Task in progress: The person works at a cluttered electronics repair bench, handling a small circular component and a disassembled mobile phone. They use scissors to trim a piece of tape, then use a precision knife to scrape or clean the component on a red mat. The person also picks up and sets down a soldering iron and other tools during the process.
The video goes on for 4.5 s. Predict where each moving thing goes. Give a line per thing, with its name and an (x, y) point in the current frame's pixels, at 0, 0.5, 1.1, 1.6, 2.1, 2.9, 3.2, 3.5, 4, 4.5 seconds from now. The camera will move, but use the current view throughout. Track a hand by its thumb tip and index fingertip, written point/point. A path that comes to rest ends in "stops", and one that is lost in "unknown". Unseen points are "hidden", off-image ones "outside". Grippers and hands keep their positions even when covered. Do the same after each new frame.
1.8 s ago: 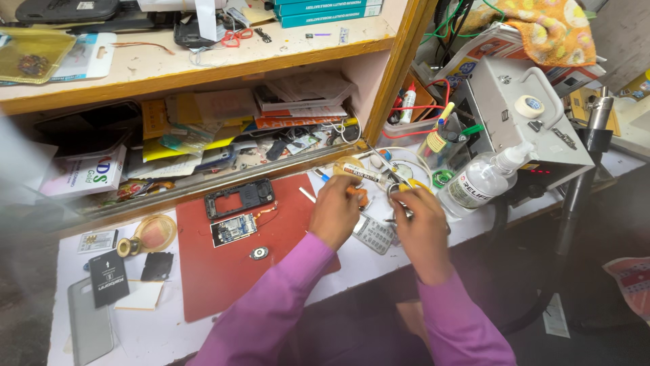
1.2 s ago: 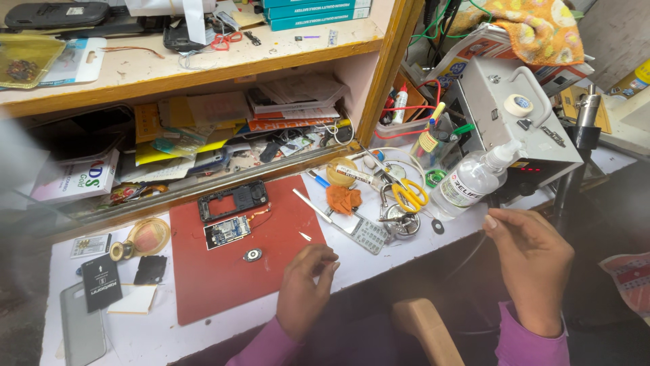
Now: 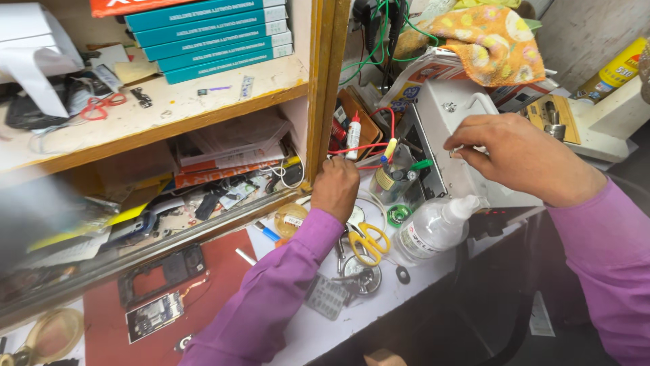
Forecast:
clear plastic storage tub: (359, 160) (359, 167) (362, 169) (367, 171) (360, 171) (358, 167) (355, 164) (355, 162) (359, 160) (360, 159)
red keypad phone: hidden (341, 112) (337, 95) (346, 145) stops
orange-brown phone case: (363, 120) (363, 120) (374, 124) (383, 127) (365, 135) stops
left hand: (344, 175)/(344, 173) (345, 188)/(347, 178) (346, 194)/(348, 184) (344, 190)/(347, 182) (344, 190)/(346, 180) (344, 188)/(346, 180) (343, 185)/(345, 177) (342, 180)/(345, 171) (344, 175)/(345, 168) (350, 191)/(348, 175)
right hand: (457, 158)/(452, 150) (346, 132)/(364, 113) (331, 134)/(358, 88) (361, 86)/(370, 66) (341, 130)/(333, 124) (324, 124)/(322, 118) (331, 126)/(322, 121) (328, 111)/(318, 106) (357, 123)/(354, 117) (357, 117)/(359, 119)

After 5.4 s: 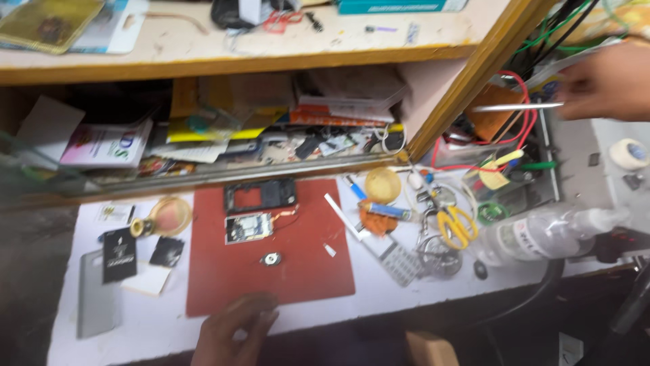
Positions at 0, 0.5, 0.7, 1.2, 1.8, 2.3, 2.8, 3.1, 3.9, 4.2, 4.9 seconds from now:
silver precision knife: (518, 107) (446, 225) (411, 281) (381, 314) (347, 315) (333, 313) (327, 311) stops
left hand: (268, 318)/(267, 304) (260, 301)/(257, 292) (268, 293)/(266, 286) (268, 271)/(268, 262) (257, 261)/(251, 255) (297, 298)/(287, 268) (310, 306)/(291, 265) stops

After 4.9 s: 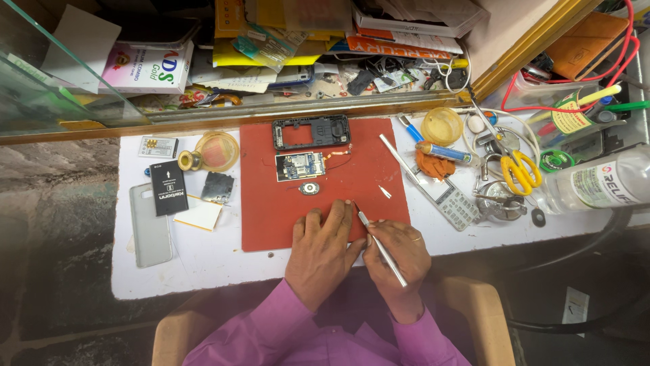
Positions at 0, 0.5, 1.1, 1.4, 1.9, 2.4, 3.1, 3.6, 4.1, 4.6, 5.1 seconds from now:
silver precision knife: (382, 247) (384, 246) (390, 248) (389, 246) (397, 228) (397, 228) stops
right hand: (373, 235)/(373, 224) (374, 234)/(376, 224) (378, 236)/(381, 226) (376, 234)/(377, 224) (382, 225)/(380, 212) stops

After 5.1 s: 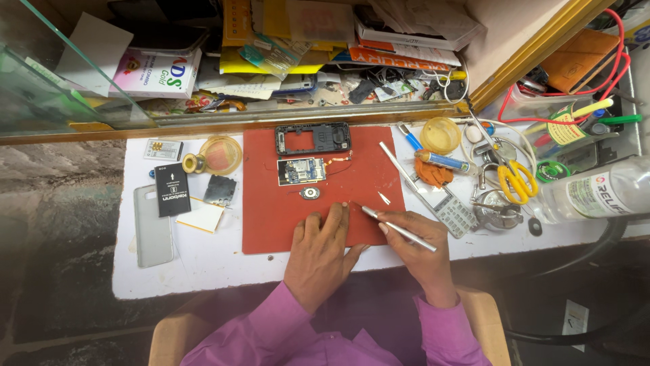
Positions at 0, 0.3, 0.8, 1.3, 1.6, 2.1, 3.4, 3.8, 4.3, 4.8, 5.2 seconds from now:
silver precision knife: (397, 228) (402, 230) (408, 232) (402, 241) stops
left hand: (364, 246)/(340, 204) (364, 247)/(341, 204) (363, 246)/(342, 205) (365, 231)/(358, 194) stops
right hand: (382, 228)/(380, 215) (386, 227)/(385, 216) (393, 227)/(395, 215) (390, 232)/(392, 218) stops

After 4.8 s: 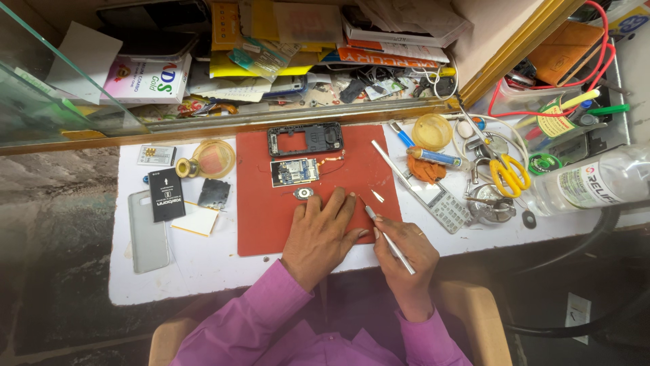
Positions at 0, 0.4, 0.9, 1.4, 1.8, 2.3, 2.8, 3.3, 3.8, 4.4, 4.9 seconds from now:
silver precision knife: (389, 239) (391, 237) (391, 238) (389, 237) (391, 234) (389, 236) (392, 235) (397, 236) (397, 237) (379, 244) (373, 247)
left hand: (362, 231)/(348, 194) (362, 231)/(349, 193) (362, 231)/(349, 194) (361, 232)/(348, 192) (362, 231)/(348, 193) (361, 232)/(348, 193) (362, 232)/(347, 193) (362, 232)/(346, 191) (362, 230)/(347, 191) (359, 228)/(346, 189) (349, 230)/(346, 190)
right hand: (380, 231)/(380, 219) (381, 230)/(382, 218) (380, 231)/(381, 218) (380, 231)/(381, 217) (381, 230)/(381, 216) (379, 230)/(379, 217) (381, 230)/(382, 215) (384, 230)/(387, 215) (384, 230)/(387, 216) (368, 237)/(372, 224) (364, 239)/(368, 224)

